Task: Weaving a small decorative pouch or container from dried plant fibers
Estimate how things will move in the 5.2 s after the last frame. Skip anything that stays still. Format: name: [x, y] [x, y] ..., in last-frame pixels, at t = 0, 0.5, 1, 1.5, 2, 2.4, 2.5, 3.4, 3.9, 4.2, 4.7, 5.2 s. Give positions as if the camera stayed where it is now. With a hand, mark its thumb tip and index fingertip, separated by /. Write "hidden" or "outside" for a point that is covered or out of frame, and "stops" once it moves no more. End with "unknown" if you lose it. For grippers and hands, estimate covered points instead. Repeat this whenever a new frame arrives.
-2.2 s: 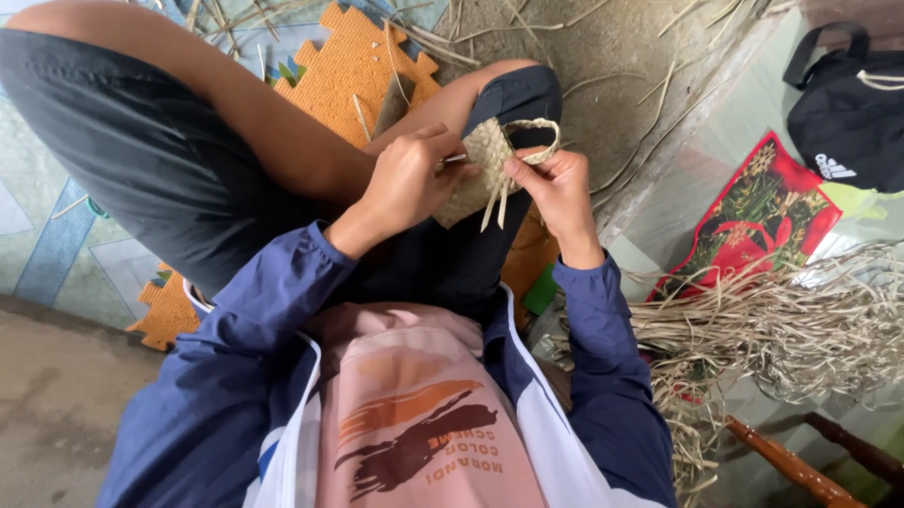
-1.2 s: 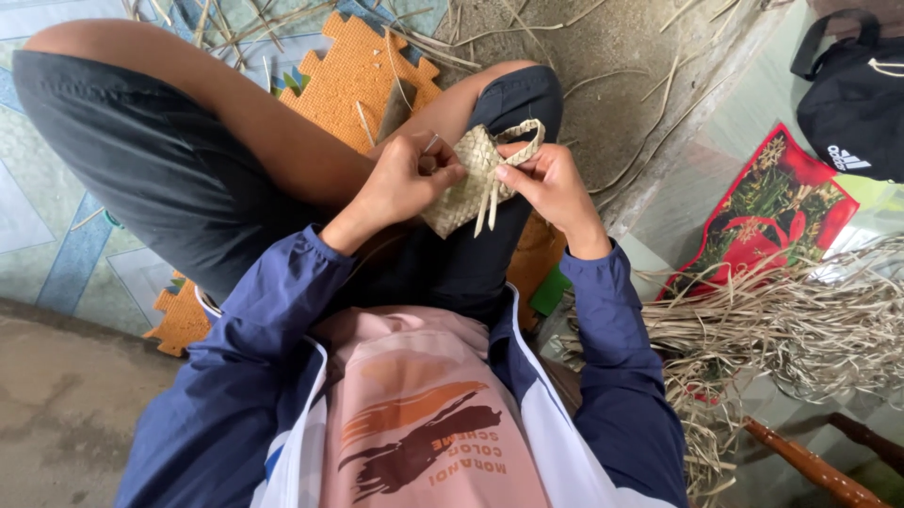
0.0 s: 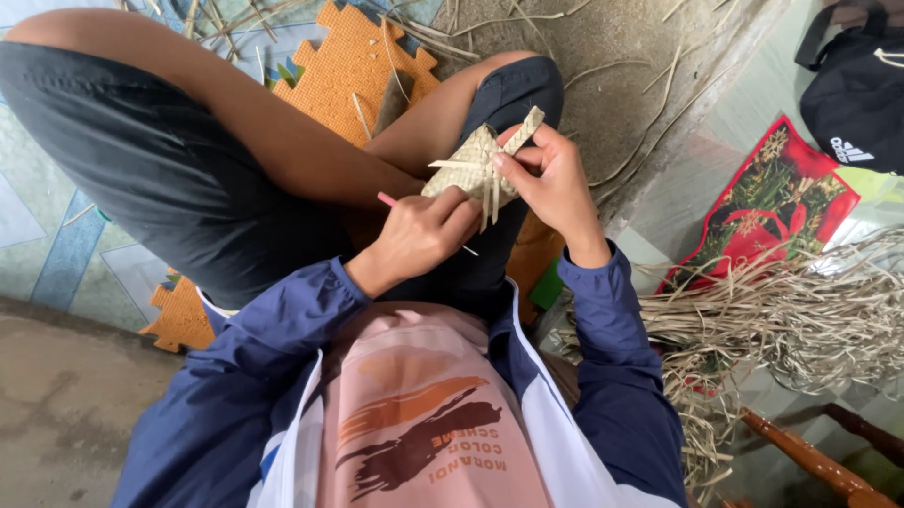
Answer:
small woven straw pouch with handle: [470, 172] [468, 176] [464, 172] [462, 167] [458, 168] [466, 158] [467, 156] [487, 139] [489, 142] [502, 155] [515, 164] [512, 167]
left hand: [479, 212]/[472, 208] [481, 217]/[481, 217] [479, 209]/[475, 215] [471, 200]/[473, 203] [490, 207]/[483, 219] [479, 198]/[474, 205] [481, 196]/[481, 195] [489, 164]/[476, 131] [478, 134]/[469, 130] [483, 141]/[480, 139] [491, 170]/[488, 167] [492, 158]/[487, 160]
right hand: [498, 162]/[499, 142] [494, 170]/[495, 146] [498, 176]/[503, 155] [505, 167]/[513, 147] [502, 170]/[512, 147] [509, 158]/[517, 130] [510, 156]/[516, 125] [502, 155]/[502, 155] [507, 146]/[518, 155] [518, 138]/[517, 137] [530, 124]/[554, 101] [510, 151]/[519, 149]

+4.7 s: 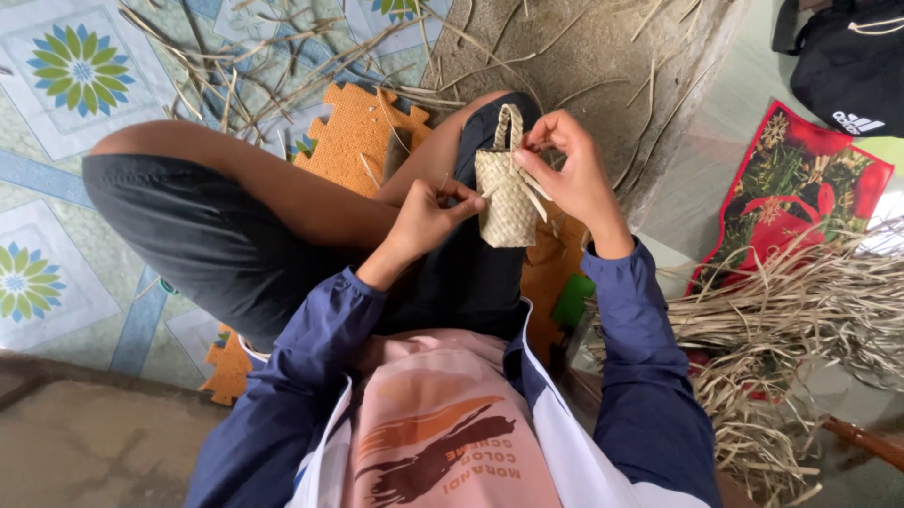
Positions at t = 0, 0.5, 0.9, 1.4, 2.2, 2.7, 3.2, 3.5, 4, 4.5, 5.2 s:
small woven straw pouch with handle: [506, 195] [499, 198] [495, 200] [492, 209] [490, 209] [476, 203] [470, 214] [469, 214] [474, 214] stops
pink-handled metal weaving needle: hidden hidden [429, 222] [427, 221] [429, 208] [412, 210] [407, 218] [416, 224] [417, 228] [415, 229] [417, 218]
left hand: [485, 204]/[482, 202] [478, 192]/[477, 195] [479, 198]/[474, 194] [464, 198]/[474, 202] [468, 193]/[479, 199] [462, 200]/[463, 197] [452, 208]/[456, 206] [450, 209]/[460, 205] [450, 210]/[464, 206] [453, 213]/[460, 215] [462, 208]/[462, 208]
right hand: [512, 158]/[530, 135] [497, 184]/[503, 181] [504, 174]/[514, 174] [500, 194]/[503, 168] [496, 193]/[502, 168] [525, 176]/[509, 163] [489, 197]/[482, 194] [490, 196]/[480, 193] [481, 194]/[506, 171] [484, 201]/[507, 161] [487, 200]/[510, 164]

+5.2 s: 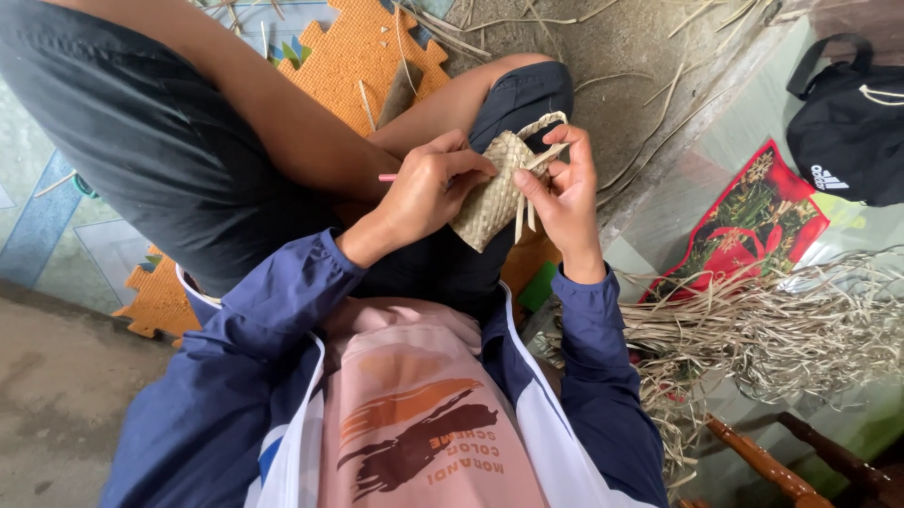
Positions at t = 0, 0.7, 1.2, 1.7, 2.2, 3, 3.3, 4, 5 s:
small woven straw pouch with handle: [497, 190] [483, 164] [484, 163] [482, 166] [461, 181] [486, 164] [489, 169] [483, 160] [475, 161]
pink-handled metal weaving needle: [436, 175] [427, 176] [433, 176] [429, 178] [436, 157] [452, 109] [444, 112] [439, 115] [434, 121]
left hand: [492, 175]/[491, 175] [476, 171]/[473, 167] [481, 171]/[478, 169] [474, 171]/[473, 166] [492, 153]/[487, 149] [487, 140]/[483, 142] [488, 136]/[483, 138] [478, 151]/[478, 125] [474, 154]/[471, 125]
right hand: [516, 171]/[551, 135] [506, 180]/[496, 170] [519, 179]/[523, 178] [512, 171]/[513, 172] [494, 176]/[496, 175] [498, 142]/[521, 120] [496, 141]/[526, 124] [505, 133]/[545, 115] [494, 143]/[528, 124]

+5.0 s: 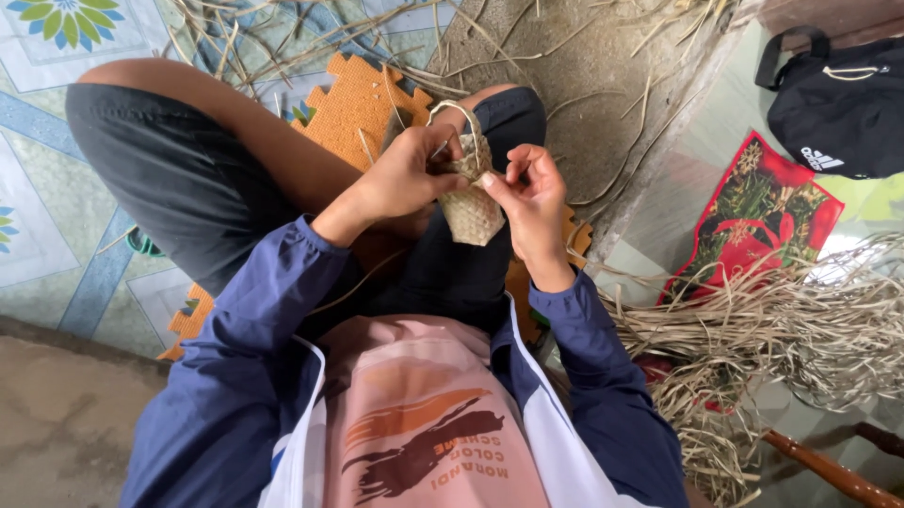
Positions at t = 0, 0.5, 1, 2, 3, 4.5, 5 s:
pink-handled metal weaving needle: [428, 164] [428, 168] hidden hidden hidden hidden [408, 149]
left hand: [466, 188]/[461, 163] [461, 191]/[459, 163] [458, 194]/[458, 166] [465, 181]/[460, 142] [451, 186]/[451, 173] [469, 188]/[462, 184] [465, 160]/[463, 125]
right hand: [484, 176]/[511, 156] [475, 181]/[500, 155] [473, 185]/[498, 154] [475, 190]/[472, 187] [504, 173]/[506, 147] [486, 194]/[485, 199] [496, 181]/[498, 176]

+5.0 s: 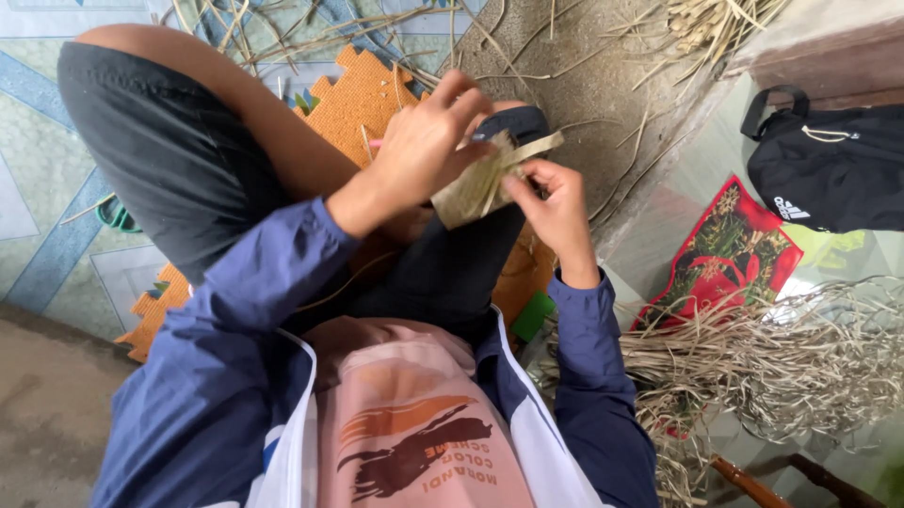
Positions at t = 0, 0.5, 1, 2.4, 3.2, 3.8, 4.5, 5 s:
small woven straw pouch with handle: [476, 183] [489, 170] [475, 165] [483, 162] [488, 167] [500, 164] stops
pink-handled metal weaving needle: [425, 143] [436, 184] [436, 208] [434, 192] [452, 196] [454, 193] [461, 172] [458, 173]
left hand: [480, 161]/[485, 126] [481, 176]/[476, 170] [482, 192]/[478, 187] [488, 186]/[478, 185] [493, 192]/[489, 191] [494, 193]/[494, 190] [500, 174]/[493, 185] [499, 179]/[490, 187]
right hand: [506, 185]/[508, 181] [498, 175]/[514, 164] [508, 168]/[511, 165] [557, 195]/[548, 184] [504, 187]/[509, 189] [535, 189]/[539, 192] [536, 200]/[542, 197] [533, 204]/[538, 199]

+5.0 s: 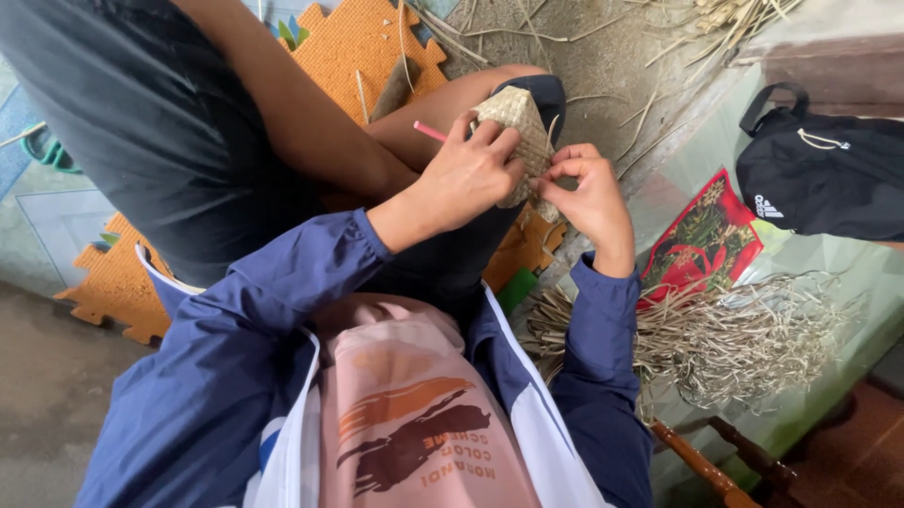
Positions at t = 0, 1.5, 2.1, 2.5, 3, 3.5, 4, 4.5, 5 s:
small woven straw pouch with handle: [511, 144] [530, 145] [517, 155] [516, 158] [512, 154] [513, 158] [517, 150] [505, 150] [516, 160]
pink-handled metal weaving needle: [469, 148] [469, 165] [475, 168] [469, 169] [469, 181] [477, 195] [456, 206] [437, 191] hidden
left hand: [513, 161]/[502, 168] [528, 174]/[515, 167] [525, 181]/[521, 174] [507, 189]/[522, 171] [528, 188]/[529, 180] [539, 201]/[520, 205] [513, 211]/[492, 201] [493, 203]/[473, 188] [534, 189]/[523, 189]
right hand: [536, 187]/[541, 181] [559, 143]/[555, 187] [537, 139]/[538, 178] [524, 149]/[531, 174] [513, 144]/[524, 174] [541, 136]/[540, 189] [553, 140]/[553, 189] [545, 157]/[572, 181] [521, 169]/[527, 169]

